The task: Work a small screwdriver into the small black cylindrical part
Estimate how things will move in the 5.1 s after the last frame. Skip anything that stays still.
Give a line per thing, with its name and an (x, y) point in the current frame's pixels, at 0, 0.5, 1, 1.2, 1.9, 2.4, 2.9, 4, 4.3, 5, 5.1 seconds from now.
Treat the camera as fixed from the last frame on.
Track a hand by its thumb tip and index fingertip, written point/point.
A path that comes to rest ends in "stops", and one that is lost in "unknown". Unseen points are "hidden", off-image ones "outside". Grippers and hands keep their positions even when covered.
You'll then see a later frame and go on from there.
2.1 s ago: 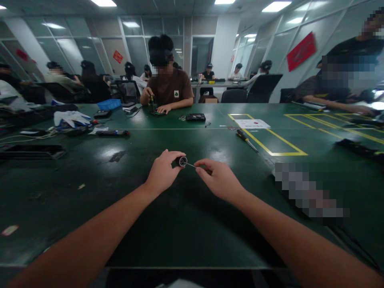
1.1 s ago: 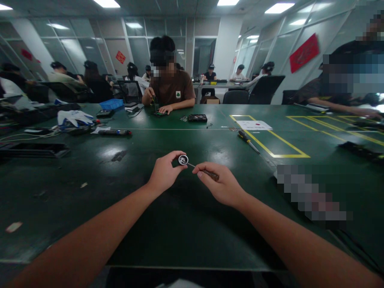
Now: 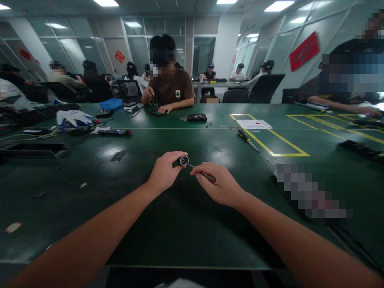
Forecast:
small screwdriver with brown handle: (202, 173) (202, 173) (197, 166) stops
right hand: (198, 175)/(190, 177) (199, 175)/(191, 177) (199, 170)/(189, 164) (198, 171)/(189, 167) (199, 169)/(190, 168) (197, 169)/(191, 170) (198, 168)/(193, 172) stops

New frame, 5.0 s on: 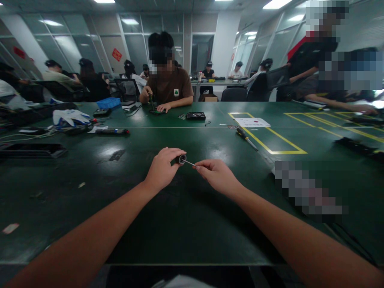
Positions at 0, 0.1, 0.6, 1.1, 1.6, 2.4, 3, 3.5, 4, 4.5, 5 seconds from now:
right hand: (197, 167)/(192, 171) (196, 167)/(192, 172) (197, 167)/(192, 169) (198, 166)/(192, 169) (199, 166)/(193, 169) (200, 167)/(194, 170) (200, 167)/(193, 171) (201, 166)/(193, 169) (203, 165)/(194, 168) (202, 168)/(194, 167) (197, 164)/(199, 160)

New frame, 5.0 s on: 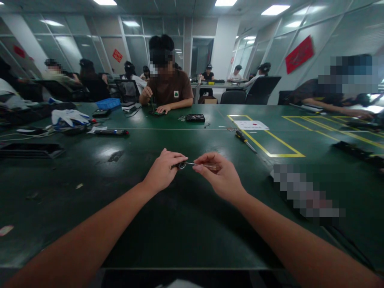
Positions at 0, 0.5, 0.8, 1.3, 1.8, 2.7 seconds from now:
small screwdriver with brown handle: (201, 165) (204, 164) (203, 163) (204, 163) (204, 164) (207, 158)
right hand: (197, 166)/(198, 162) (202, 163)/(200, 162) (200, 166)/(198, 162) (201, 165)/(199, 162) (201, 166)/(199, 164) (203, 159)/(201, 157)

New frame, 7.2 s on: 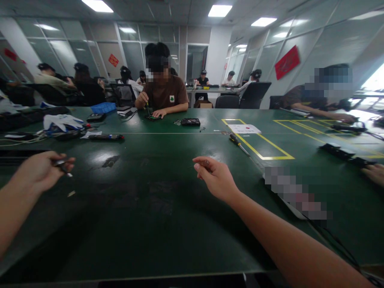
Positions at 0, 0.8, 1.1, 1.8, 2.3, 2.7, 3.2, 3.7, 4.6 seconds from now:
small black cylindrical part with silver rim: (62, 166) (188, 163) (187, 164) (186, 164) (183, 164) (178, 163) (180, 164) (182, 165) (183, 168)
small screwdriver with brown handle: (203, 163) (212, 159) (206, 161) (202, 165) (200, 164) (196, 171) (199, 169) (201, 169) (202, 171)
left hand: (76, 161)/(77, 156) (191, 169)/(191, 156) (190, 169)/(190, 158) (189, 168)/(190, 157) (186, 168)/(187, 158) (181, 167)/(182, 156) (183, 169)/(184, 158) (184, 169)/(186, 159) (183, 170)/(188, 161)
right hand: (197, 166)/(193, 163) (211, 155)/(210, 156) (204, 161)/(204, 160) (202, 166)/(199, 166) (197, 166)/(195, 164) (195, 171)/(190, 169) (199, 172)/(198, 170) (200, 171)/(197, 170) (201, 173)/(197, 174)

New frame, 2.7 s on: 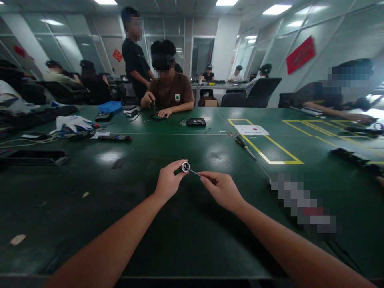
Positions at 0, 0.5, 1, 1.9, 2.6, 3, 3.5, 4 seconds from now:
small screwdriver with brown handle: (203, 177) (206, 175) (208, 175) (209, 177) (208, 174) stops
left hand: (188, 171)/(189, 161) (190, 173)/(191, 163) stops
right hand: (203, 177)/(197, 174) (206, 178)/(205, 176) (208, 178)/(204, 176) (208, 179)/(204, 180) (209, 173)/(206, 175) (209, 174)/(205, 176) (212, 169)/(209, 171) (210, 171)/(206, 173)

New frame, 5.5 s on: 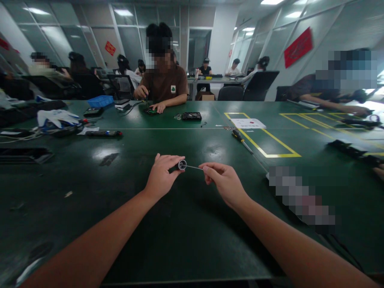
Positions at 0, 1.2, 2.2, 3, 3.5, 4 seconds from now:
right hand: (203, 167)/(198, 168) (196, 174)/(193, 181) stops

